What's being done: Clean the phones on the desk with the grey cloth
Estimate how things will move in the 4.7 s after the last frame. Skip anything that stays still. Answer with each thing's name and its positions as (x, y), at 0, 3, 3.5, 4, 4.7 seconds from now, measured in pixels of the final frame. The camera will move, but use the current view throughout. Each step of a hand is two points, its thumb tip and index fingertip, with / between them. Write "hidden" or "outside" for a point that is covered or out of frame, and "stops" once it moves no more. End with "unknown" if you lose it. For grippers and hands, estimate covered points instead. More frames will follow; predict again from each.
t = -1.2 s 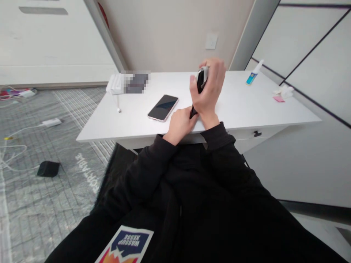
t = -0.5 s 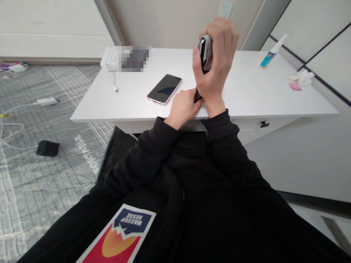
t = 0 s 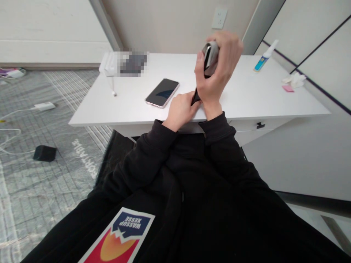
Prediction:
white smartphone: (203, 75) (214, 92) (210, 90) (210, 89) (215, 93)
grey cloth: (213, 53) (218, 81) (215, 82) (218, 80) (223, 78)
left hand: (199, 101)/(197, 100) (203, 98)/(201, 102) (203, 96)/(202, 96) (203, 95)/(201, 97) (206, 97)/(199, 104)
right hand: (202, 53)/(205, 46) (236, 74)/(227, 81) (230, 74)/(220, 81) unknown

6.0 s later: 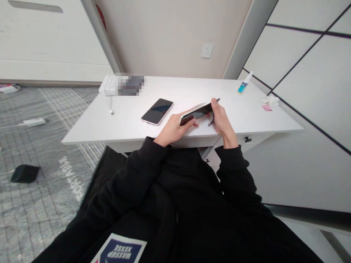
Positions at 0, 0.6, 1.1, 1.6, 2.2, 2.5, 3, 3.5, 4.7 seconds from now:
white smartphone: (199, 112) (200, 116) (201, 116) (201, 116) (199, 113) (199, 111) (199, 116) (198, 110) (192, 114)
grey cloth: (211, 118) (205, 109) (205, 108) (206, 107) (204, 105) (205, 112) (203, 108) (212, 97) (197, 101)
left hand: (199, 120)/(201, 118) (199, 123)/(204, 111) (198, 123)/(204, 113) (200, 123)/(204, 112) (199, 120)/(201, 109) (198, 118)/(200, 108) (199, 122)/(205, 111) (196, 119)/(200, 106) (194, 119)/(198, 116)
right hand: (214, 99)/(207, 107) (215, 100)/(209, 108) (215, 99)/(210, 108) (218, 98)/(210, 105) (212, 96)/(209, 102) (213, 95)/(205, 101) (214, 98)/(207, 102) (203, 102)/(212, 93) (194, 106)/(193, 99)

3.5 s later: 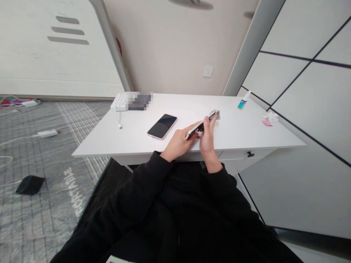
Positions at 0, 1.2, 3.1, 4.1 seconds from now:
white smartphone: (201, 126) (195, 130) (200, 130) (200, 129)
grey cloth: (214, 115) (200, 120) (189, 130) (180, 137)
left hand: (199, 136)/(202, 123) (197, 136)/(201, 133) (194, 138)/(196, 135) (192, 137)/(195, 131)
right hand: (205, 120)/(213, 111) (197, 125)/(196, 117) (181, 141)/(180, 121) (175, 130)/(178, 132)

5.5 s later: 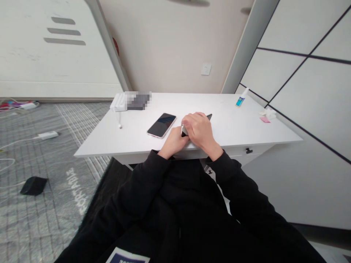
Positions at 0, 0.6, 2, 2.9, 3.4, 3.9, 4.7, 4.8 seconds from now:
white smartphone: (197, 126) (191, 129) (194, 114) (199, 117) (197, 126) (197, 125) (206, 135) (205, 135)
grey cloth: (184, 129) (193, 126) (209, 105) (200, 107) (192, 120) (206, 123) (223, 126) (214, 128)
left hand: (191, 133)/(192, 134) (193, 134)/(193, 135) (193, 117)/(190, 113) (202, 129)/(200, 121) (201, 129)/(200, 126) (201, 129)/(200, 126) (208, 143)/(201, 129) (207, 142)/(201, 129)
right hand: (183, 120)/(182, 125) (195, 116)/(191, 124) (225, 93)/(206, 100) (191, 92)/(205, 112) (186, 97)/(196, 117) unknown

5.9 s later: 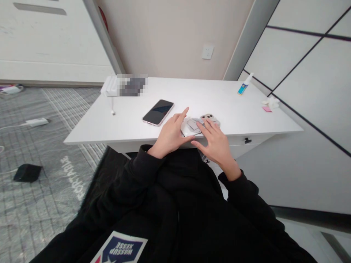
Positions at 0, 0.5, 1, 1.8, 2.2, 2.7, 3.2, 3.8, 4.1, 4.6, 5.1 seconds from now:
grey cloth: (195, 124) (197, 121) (203, 117) (207, 119) (204, 116) (192, 121) (189, 125) (197, 121) (200, 114) (199, 118) (193, 116)
right hand: (192, 142)/(197, 122) (188, 137)/(189, 122) (195, 131)/(197, 117) (198, 135)/(200, 119) (195, 129)/(198, 117) (188, 137)/(191, 118) (189, 145)/(188, 123) (193, 141)/(195, 121) (193, 135)/(196, 115) (191, 145)/(192, 121) (191, 140)/(189, 123)

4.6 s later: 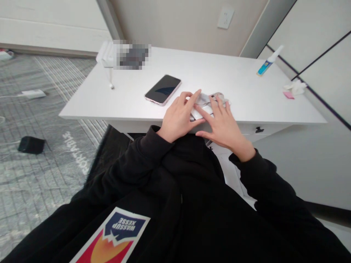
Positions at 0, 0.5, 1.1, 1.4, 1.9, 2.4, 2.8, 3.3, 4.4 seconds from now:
grey cloth: (208, 99) (203, 95) (201, 95) (194, 104) (209, 87) (199, 97) (192, 105) (193, 108) (210, 92)
left hand: (205, 119)/(202, 90) (205, 118)/(201, 90) (202, 120)/(199, 90) (196, 119)/(195, 87) (195, 121)/(192, 88) (192, 120)/(191, 88) stops
right hand: (197, 129)/(200, 102) (198, 123)/(197, 104) (200, 127)/(201, 103) (194, 130)/(194, 106) (197, 123)/(200, 102) (197, 127)/(199, 103) (193, 131)/(193, 106) (194, 131)/(194, 105) (200, 124)/(203, 100)

